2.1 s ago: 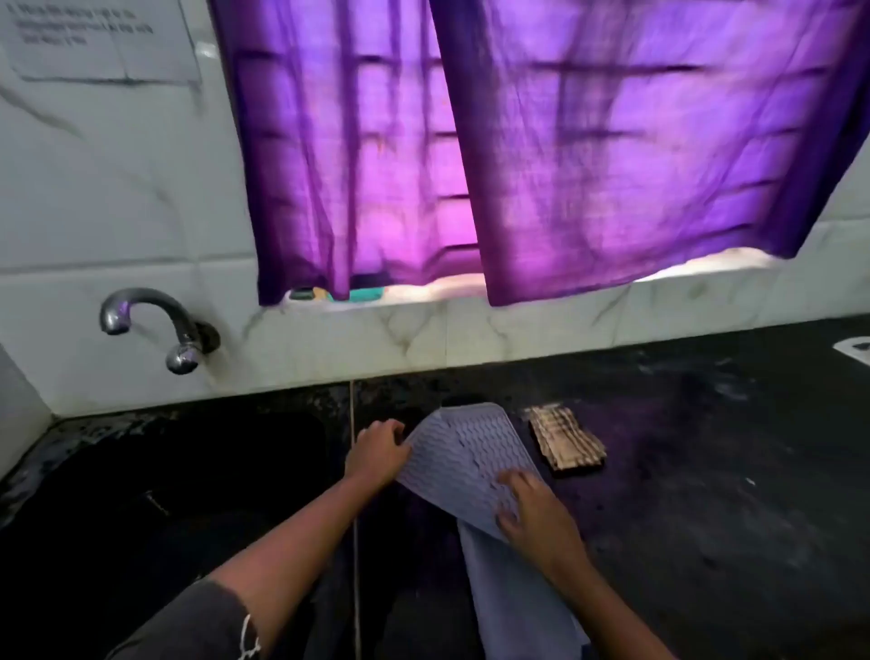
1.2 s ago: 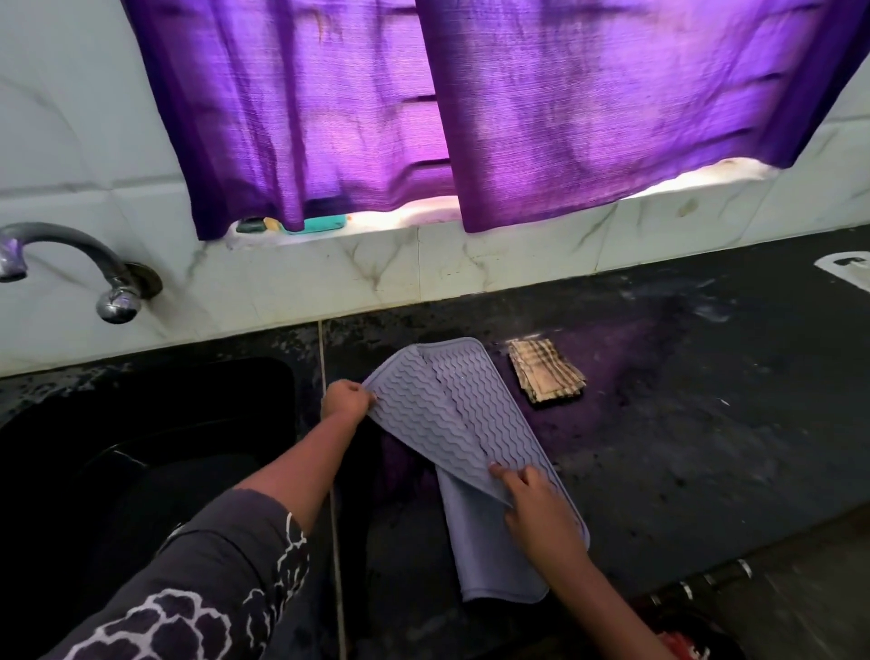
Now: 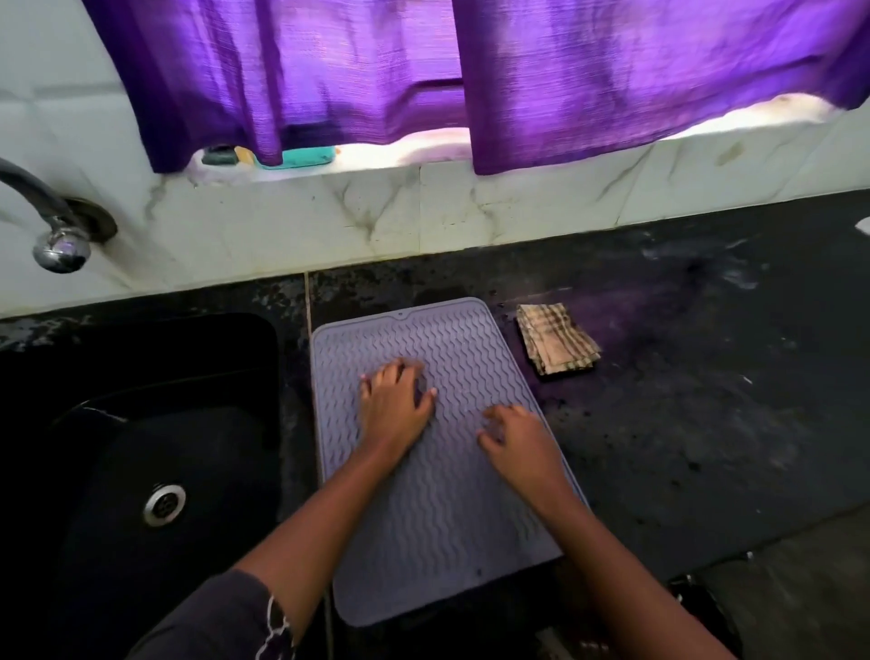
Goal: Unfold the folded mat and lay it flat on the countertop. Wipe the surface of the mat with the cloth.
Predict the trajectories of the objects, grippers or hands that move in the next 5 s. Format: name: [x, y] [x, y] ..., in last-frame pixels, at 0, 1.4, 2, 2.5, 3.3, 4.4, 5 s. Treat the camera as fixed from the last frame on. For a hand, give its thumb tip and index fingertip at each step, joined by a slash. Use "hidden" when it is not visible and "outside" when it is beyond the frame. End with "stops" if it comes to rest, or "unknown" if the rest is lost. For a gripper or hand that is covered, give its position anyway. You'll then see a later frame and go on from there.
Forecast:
beige checkered cloth: [556, 339] [476, 311] [475, 330] [472, 333] [469, 329] [488, 377] [489, 389]
left hand: [432, 388]/[418, 361] [435, 328]/[419, 308] stops
right hand: [480, 426]/[485, 406] [435, 312]/[456, 293] [460, 339]/[464, 309] [470, 327]/[467, 305] [463, 336]/[463, 307] [484, 385]/[482, 353] [481, 387]/[479, 360]

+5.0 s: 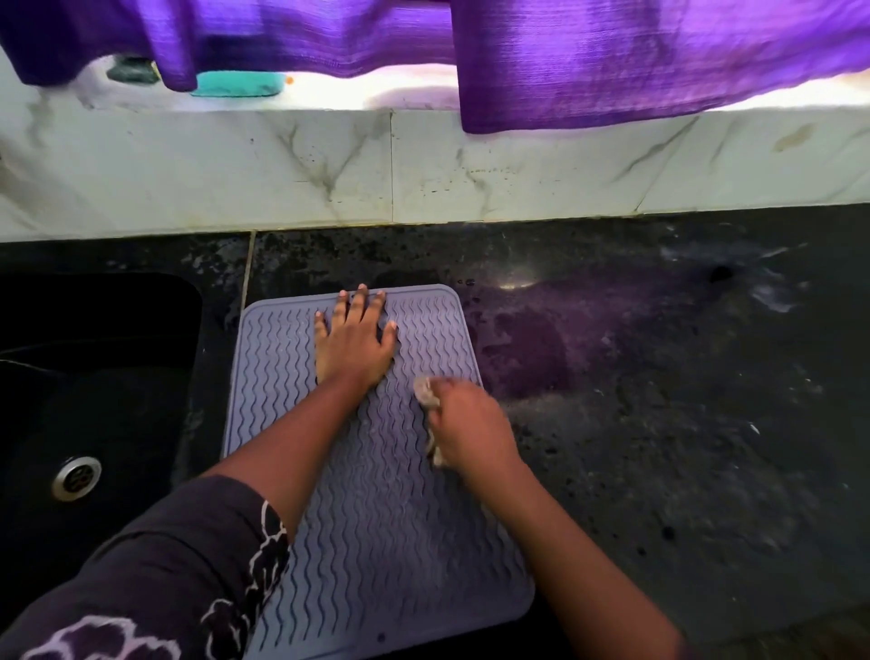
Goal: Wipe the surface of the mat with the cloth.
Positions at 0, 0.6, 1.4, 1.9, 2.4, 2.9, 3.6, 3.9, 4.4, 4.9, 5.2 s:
beige checkered cloth: [435, 411] [439, 388] [437, 422] [437, 447] [452, 471] [460, 480] [472, 607] [491, 580] [451, 613] [414, 415] [371, 319]
left hand: [391, 320]/[375, 288] [391, 343]/[380, 306] [397, 404]/[382, 361] [399, 404]/[384, 360] [399, 405]/[383, 361] [399, 404]/[383, 362] [398, 403]/[383, 360] [398, 403]/[383, 361] [397, 404]/[382, 361] [350, 358]/[349, 338] [334, 333]/[331, 302]
right hand: [429, 404]/[434, 368] [438, 382]/[437, 355] [433, 429]/[437, 387] [432, 459]/[440, 413] [451, 485]/[454, 435] [460, 493]/[455, 446] [471, 638]/[468, 568] [495, 594]/[486, 536] [458, 634]/[453, 568] [416, 390]/[413, 360] [359, 315]/[373, 286]

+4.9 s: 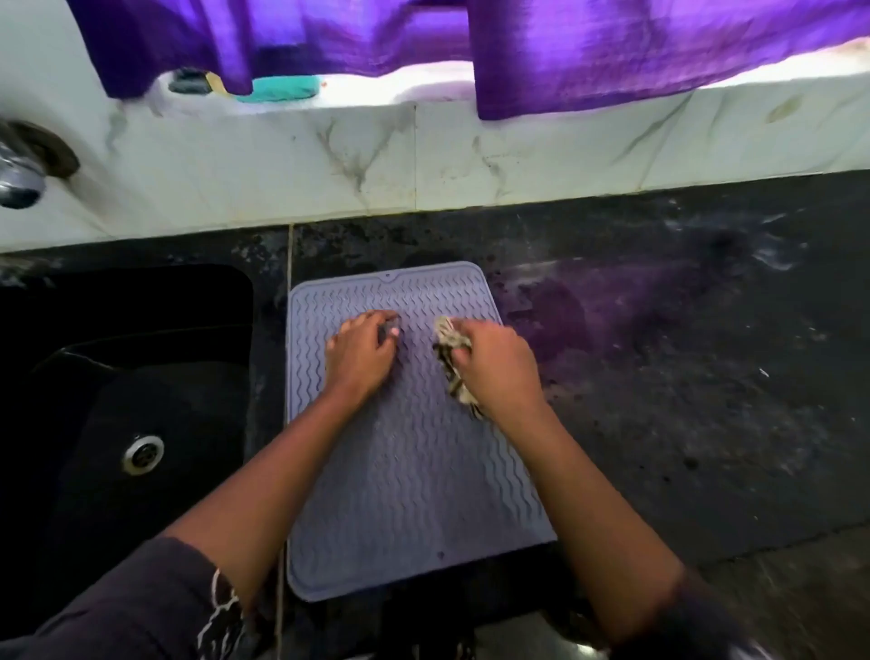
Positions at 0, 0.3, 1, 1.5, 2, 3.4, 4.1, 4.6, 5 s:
beige checkered cloth: [457, 365] [406, 294] [410, 301] [409, 283] [414, 329] [418, 364] [420, 355] [436, 405] [426, 440]
left hand: [393, 325]/[389, 309] [375, 307]/[368, 280] stops
right hand: [458, 341]/[453, 318] [395, 289]/[405, 265] [410, 303]/[416, 274] [415, 287]/[414, 266] [418, 337]/[421, 304] [430, 368]/[423, 340] [427, 363]/[423, 330] [440, 412]/[431, 376] [435, 452]/[430, 407]

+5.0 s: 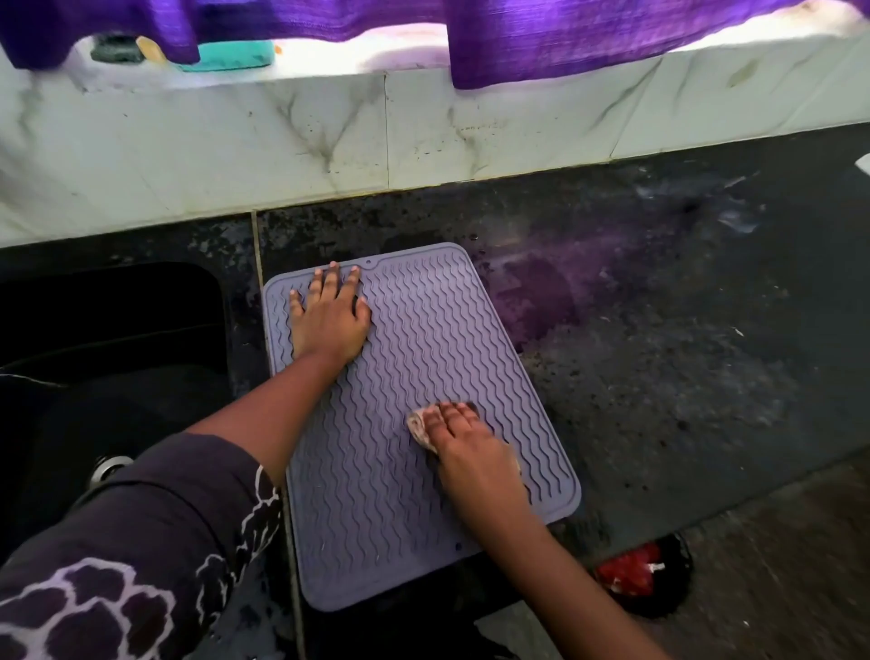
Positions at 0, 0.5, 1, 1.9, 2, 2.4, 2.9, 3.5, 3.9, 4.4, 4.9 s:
beige checkered cloth: [430, 430] [420, 378] [446, 454] [444, 511] [453, 531] [476, 548] [488, 536] [471, 505] [450, 531] [486, 538] [435, 578]
left hand: [360, 297]/[350, 265] [391, 391]/[372, 349] [392, 404]/[372, 358] [391, 403]/[371, 359] [391, 403]/[371, 360] [391, 403]/[371, 360] [391, 402]/[370, 360] [391, 401]/[370, 360] [390, 401]/[371, 361] [390, 401]/[369, 360] [381, 401]/[369, 362]
right hand: [440, 441]/[430, 395] [428, 382]/[413, 344] [454, 456]/[436, 419] [447, 529]/[443, 470] [443, 571]/[449, 499] [494, 561]/[461, 511] [508, 546]/[473, 502] [484, 507]/[455, 473] [473, 541]/[436, 493] [508, 561]/[491, 500] [452, 590]/[419, 550]

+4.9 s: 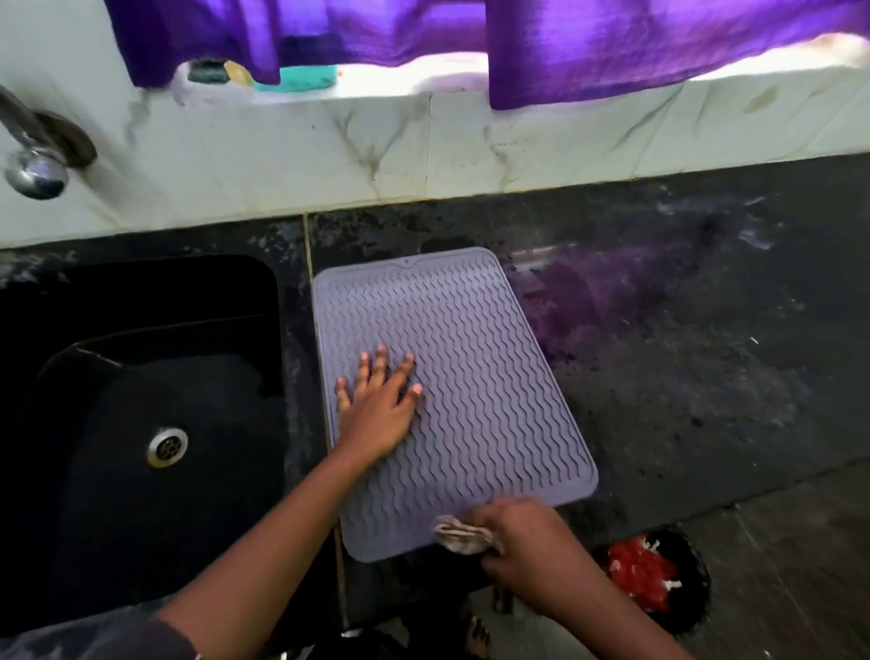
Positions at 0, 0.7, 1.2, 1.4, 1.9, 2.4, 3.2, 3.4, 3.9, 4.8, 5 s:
beige checkered cloth: [465, 536] [377, 284] [377, 288] [378, 305] [380, 295] [384, 290] [375, 274] [378, 302] [386, 332] [406, 415] [403, 384]
left hand: [417, 384]/[406, 350] [346, 302]/[337, 274] [347, 300]/[338, 272] [346, 300]/[337, 272] [346, 299]/[338, 272] [347, 300]/[338, 272] [346, 299]/[338, 273] [346, 300]/[339, 272] [346, 302]/[339, 274] [361, 374]/[355, 336] [363, 376]/[356, 337]
right hand: [480, 547]/[451, 512] [361, 288]/[375, 256] [373, 290]/[382, 261] [382, 310]/[383, 280] [387, 296]/[385, 269] [389, 289]/[389, 266] [379, 276]/[378, 252] [384, 303]/[380, 277] [380, 337]/[377, 306] [418, 430]/[400, 386] [408, 383]/[393, 356]

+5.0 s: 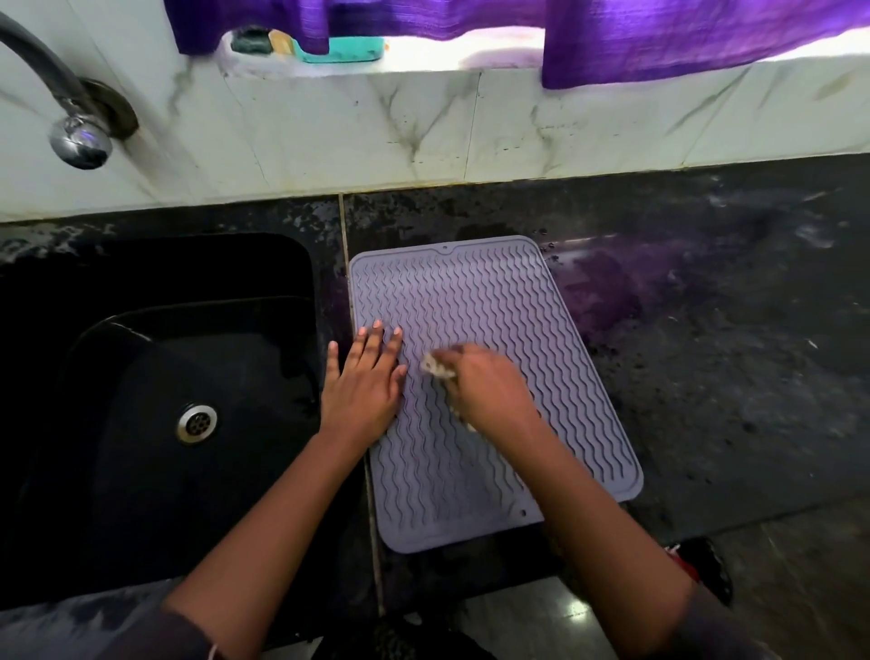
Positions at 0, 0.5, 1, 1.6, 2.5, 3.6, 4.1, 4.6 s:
beige checkered cloth: [442, 372] [444, 428] [441, 435] [462, 495] [477, 442] [472, 440] [465, 496] [454, 444]
left hand: [401, 361]/[393, 321] [393, 395]/[384, 351] [393, 395]/[384, 352] [395, 395]/[383, 352] [395, 395]/[383, 351] [396, 394]/[383, 352] [395, 395]/[383, 351] [360, 389]/[351, 356]
right hand: [447, 371]/[432, 343] [447, 421]/[430, 396] [451, 432]/[436, 414] [463, 488]/[445, 456] [456, 445]/[451, 397] [477, 436]/[466, 386] [472, 519]/[465, 465] [459, 465]/[453, 414]

